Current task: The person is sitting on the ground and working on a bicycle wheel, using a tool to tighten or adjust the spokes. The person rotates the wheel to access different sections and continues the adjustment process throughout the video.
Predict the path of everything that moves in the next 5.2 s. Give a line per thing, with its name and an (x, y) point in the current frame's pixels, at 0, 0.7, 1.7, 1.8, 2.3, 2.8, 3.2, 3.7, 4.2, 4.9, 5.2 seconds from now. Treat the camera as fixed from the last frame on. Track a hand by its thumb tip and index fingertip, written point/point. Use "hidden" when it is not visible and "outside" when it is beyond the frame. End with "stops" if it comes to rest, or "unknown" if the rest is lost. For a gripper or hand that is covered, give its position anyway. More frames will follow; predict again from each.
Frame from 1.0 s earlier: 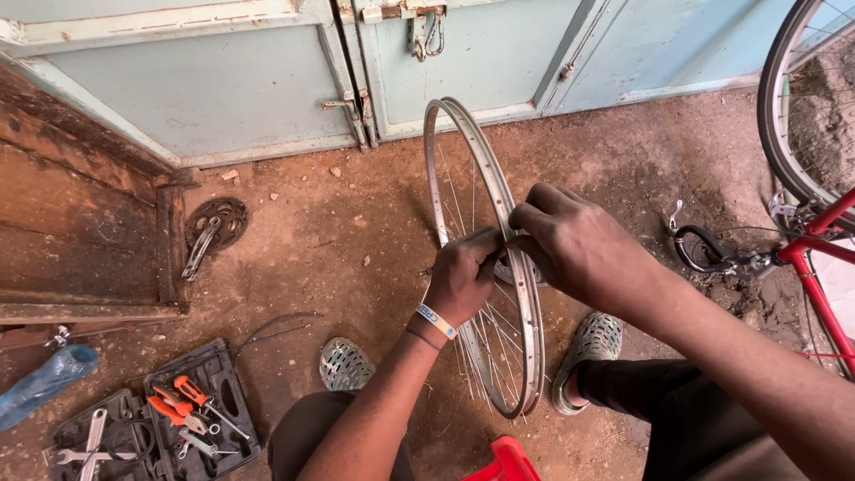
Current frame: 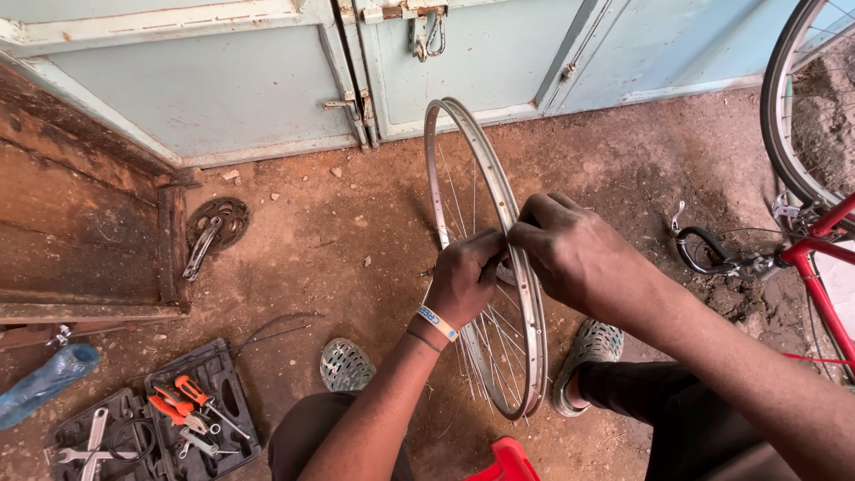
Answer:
silver bicycle wheel rim with loose spokes: (485, 258) (482, 258) (499, 243) (501, 239) (505, 234) (482, 240) (466, 253) (468, 240) (470, 307) (456, 287) (455, 284)
left hand: (511, 250)/(509, 265) (500, 247)/(510, 257) (500, 257)/(514, 269) (494, 258)/(508, 267) (499, 245)/(521, 251) (476, 229)/(496, 228) (460, 235)/(470, 216) (472, 270)/(485, 274) (492, 261)/(514, 264) (493, 264)/(509, 273) (493, 260)/(508, 270)
right hand: (515, 243)/(514, 249) (526, 277)/(520, 268) (619, 207)/(612, 214) (656, 211)/(651, 210) (544, 277)/(542, 282) (552, 239)/(544, 257) (481, 307)/(482, 270) (495, 268)/(492, 243) (509, 257)/(511, 255) stops

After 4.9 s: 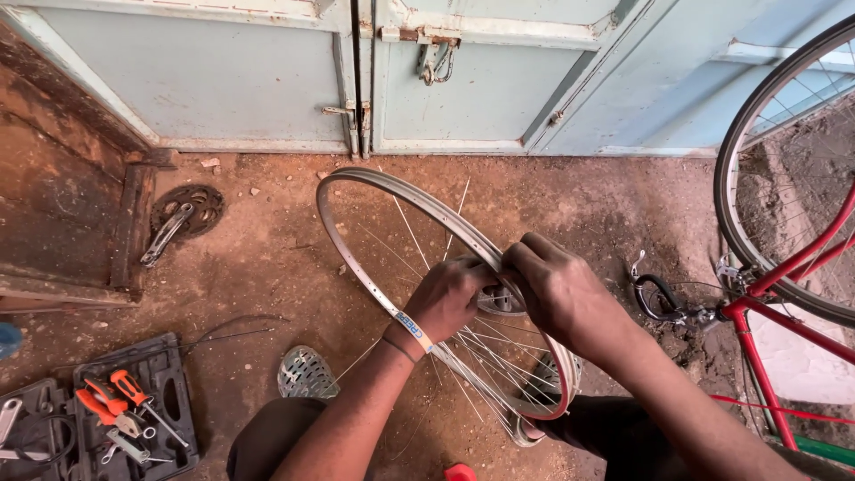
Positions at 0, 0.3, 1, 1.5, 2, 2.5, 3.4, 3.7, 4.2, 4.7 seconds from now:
silver bicycle wheel rim with loose spokes: (449, 301) (449, 297) (455, 297) (454, 293) (454, 288) (454, 287) (461, 283) stops
left hand: (484, 283)/(498, 293) (486, 279)/(498, 290) (482, 276)/(491, 287) (478, 273)/(485, 283) (476, 273)/(488, 283) (479, 271)/(489, 283) (479, 266)/(487, 276) (480, 268)/(486, 277) (485, 270)/(488, 279) (482, 265)/(494, 257)
right hand: (506, 277)/(507, 280) (505, 275)/(503, 279) (512, 272)/(490, 276) (506, 258)/(508, 259) (499, 269)/(490, 264) (507, 258)/(508, 255) (500, 262)/(507, 255) (509, 258)/(508, 259) (506, 255)/(505, 256) (499, 258)/(502, 246)

